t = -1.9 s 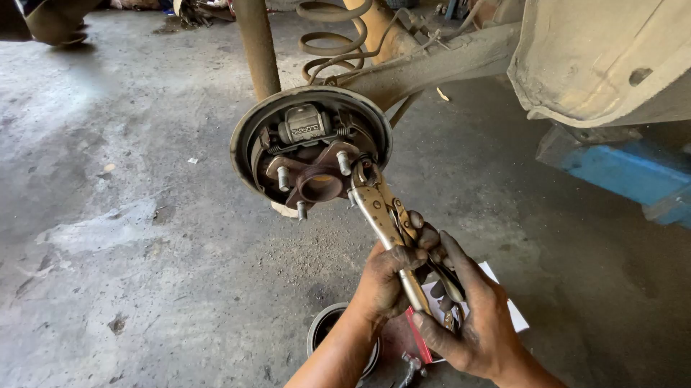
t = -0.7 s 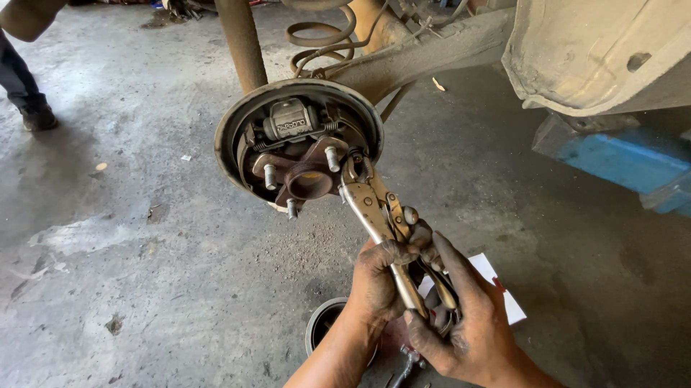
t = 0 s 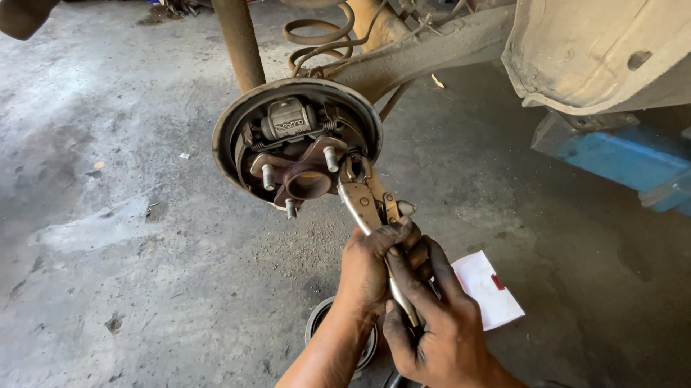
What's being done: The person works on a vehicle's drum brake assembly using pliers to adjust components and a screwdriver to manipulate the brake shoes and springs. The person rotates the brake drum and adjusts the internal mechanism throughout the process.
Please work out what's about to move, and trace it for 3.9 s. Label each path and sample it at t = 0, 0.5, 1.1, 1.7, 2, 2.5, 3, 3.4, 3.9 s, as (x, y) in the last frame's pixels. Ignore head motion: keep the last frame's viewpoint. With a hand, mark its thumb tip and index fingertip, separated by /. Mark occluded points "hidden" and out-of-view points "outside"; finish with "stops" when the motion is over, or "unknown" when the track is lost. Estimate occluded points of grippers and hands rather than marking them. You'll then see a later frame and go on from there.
locking pliers: (378, 224) (373, 228) (364, 238) (358, 234) (364, 228) (373, 221) (375, 218) (367, 214) (368, 198)
left hand: (411, 227)/(407, 216) (402, 236)/(392, 217) (397, 244)/(390, 225) (389, 245)/(379, 232) (378, 247)/(368, 245) (384, 235)/(381, 237) (397, 232)/(363, 229) (371, 243)/(343, 230) (364, 244)/(348, 225)
right hand: (396, 307)/(393, 252) (379, 309)/(379, 254) (374, 87)/(362, 93) (378, 109)/(361, 111) (385, 104)/(354, 116) (372, 328)/(364, 286) (370, 336)/(368, 309) (327, 331)/(349, 328) (322, 316)/(335, 301)

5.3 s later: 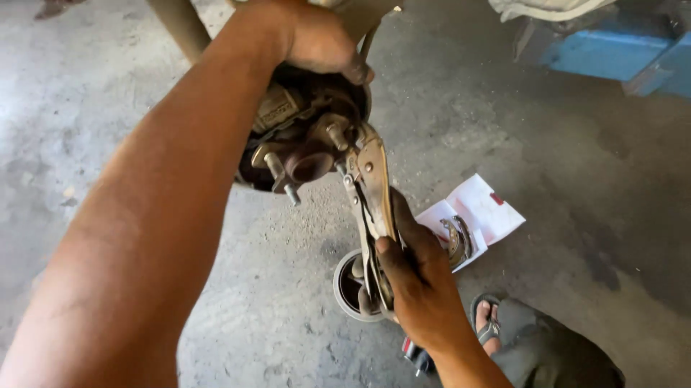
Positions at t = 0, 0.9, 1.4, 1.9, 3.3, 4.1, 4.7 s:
locking pliers: (374, 210) (386, 206) (391, 185) (408, 234) (445, 215) (433, 217) (408, 193)
left hand: (376, 78)/(332, 71) (376, 87)/(337, 60) (374, 83)/(336, 50) (377, 86)/(336, 45) (332, 176)/(303, 157) (319, 196)/(298, 167) (413, 209)/(401, 186)
right hand: (382, 240)/(389, 191) (392, 248)/(395, 179) (427, 238)/(397, 181) (408, 283)/(393, 247) (460, 266)/(458, 252) (455, 276)/(429, 209) (425, 258)/(392, 192)

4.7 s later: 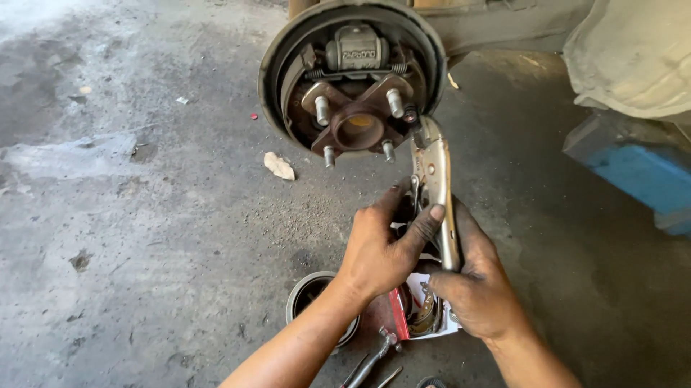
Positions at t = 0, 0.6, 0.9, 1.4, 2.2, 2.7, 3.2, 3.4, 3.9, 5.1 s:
locking pliers: (436, 196) (411, 201) (411, 202) (414, 196) (413, 199) (415, 202) (417, 195) (412, 196) (410, 191) (415, 196)
left hand: (439, 209)/(429, 189) (391, 151)/(392, 168) (386, 157)/(384, 164) (416, 174)/(399, 209) (419, 170)/(386, 210) (428, 179)/(390, 215) (427, 180)/(393, 212) (423, 179)/(396, 207) (442, 192)/(403, 205) (450, 215)/(419, 204)
right hand: (423, 273)/(418, 190) (406, 262)/(398, 190) (406, 264)/(396, 187) (384, 261)/(390, 186) (402, 270)/(393, 196) (397, 273)/(392, 199) (395, 261)/(391, 195) (395, 265)/(393, 188) (394, 260)/(386, 207) (403, 286)/(390, 284)

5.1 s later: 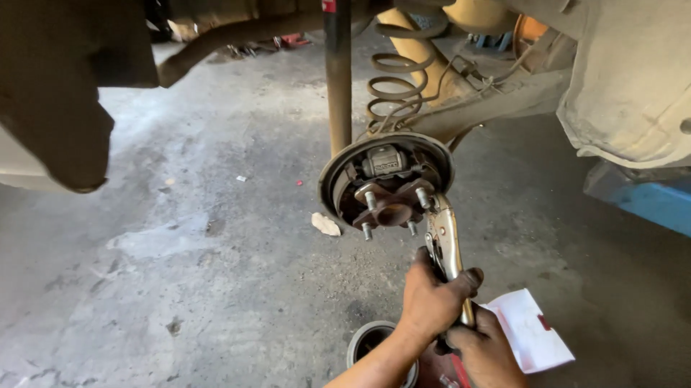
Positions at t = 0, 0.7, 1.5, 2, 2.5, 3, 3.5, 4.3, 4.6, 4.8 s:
locking pliers: (447, 257) (447, 257) (444, 255) (451, 253) (453, 251) (468, 261) (466, 267) (515, 268) (558, 260) (550, 267)
small hold-down spring: hidden hidden hidden hidden (432, 205) (433, 210) (433, 209) (434, 208) (438, 208) (441, 217)
left hand: (476, 273)/(451, 264) (472, 271)/(453, 265) (467, 272)/(450, 260) (491, 279)/(481, 253) (484, 277)/(477, 252) (435, 230)/(462, 215) (422, 209)/(443, 206) (427, 208)/(442, 209) (434, 206)/(444, 207) (433, 213)/(438, 215)
right hand: (449, 334)/(438, 332) (447, 334)/(440, 325) (469, 285)/(453, 329) (458, 284)/(476, 295) (460, 295)/(489, 300) (473, 302)/(498, 272) (490, 325)/(496, 298) (545, 340)/(542, 328) (574, 339)/(573, 332) (563, 333)/(566, 326)

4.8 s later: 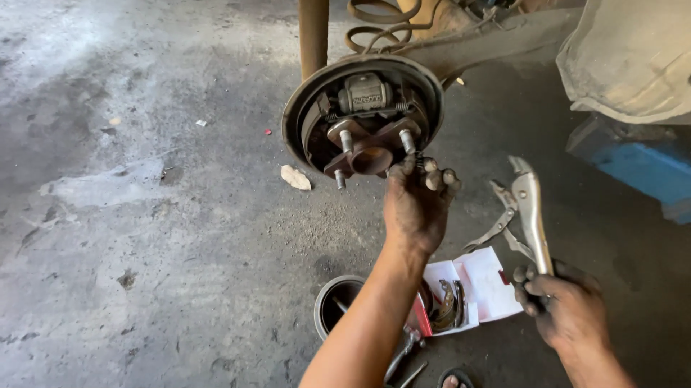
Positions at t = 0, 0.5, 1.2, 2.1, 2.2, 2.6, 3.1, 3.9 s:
locking pliers: (523, 221) (405, 266) (381, 285) (377, 277) stops
small hold-down spring: (419, 164) hidden hidden hidden hidden hidden hidden (350, 298)
left hand: (411, 158)/(417, 161) (337, 275)/(339, 282) (343, 320)/(339, 318) (272, 106)/(272, 93) (313, 98)/(286, 57) (320, 119)/(302, 62) (318, 122)/(295, 58) (321, 134)/(273, 78)
right hand: (526, 284)/(530, 278) (416, 286)/(412, 291) (373, 311)/(382, 308) (445, 135)/(447, 128) (445, 107)/(452, 84) (406, 66)/(401, 63) (413, 70)/(414, 66) (403, 302)/(398, 301)

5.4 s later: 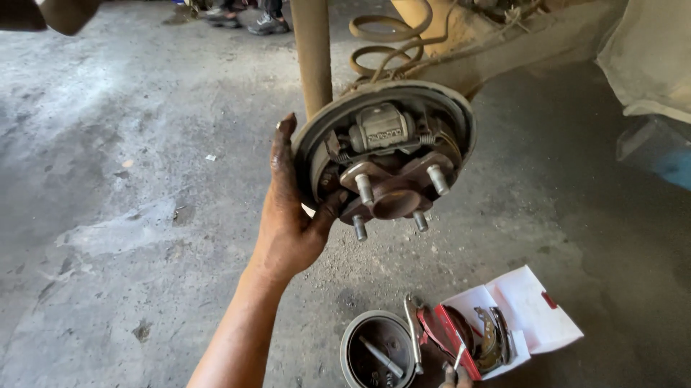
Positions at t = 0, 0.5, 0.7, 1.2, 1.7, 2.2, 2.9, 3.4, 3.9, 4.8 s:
blue-handled screwdriver: hidden (468, 355) (457, 292) (411, 252) (392, 249) (395, 240) (407, 242) (398, 238) (386, 233) (386, 243)
left hand: (347, 193)/(285, 123) (344, 191)/(289, 125) (347, 198)/(280, 152) (355, 216)/(338, 217) (353, 212)/(346, 203) (350, 203)/(344, 205) (351, 212)/(352, 212) (351, 207)/(336, 187) (349, 206)/(356, 201) (356, 211)/(356, 206)

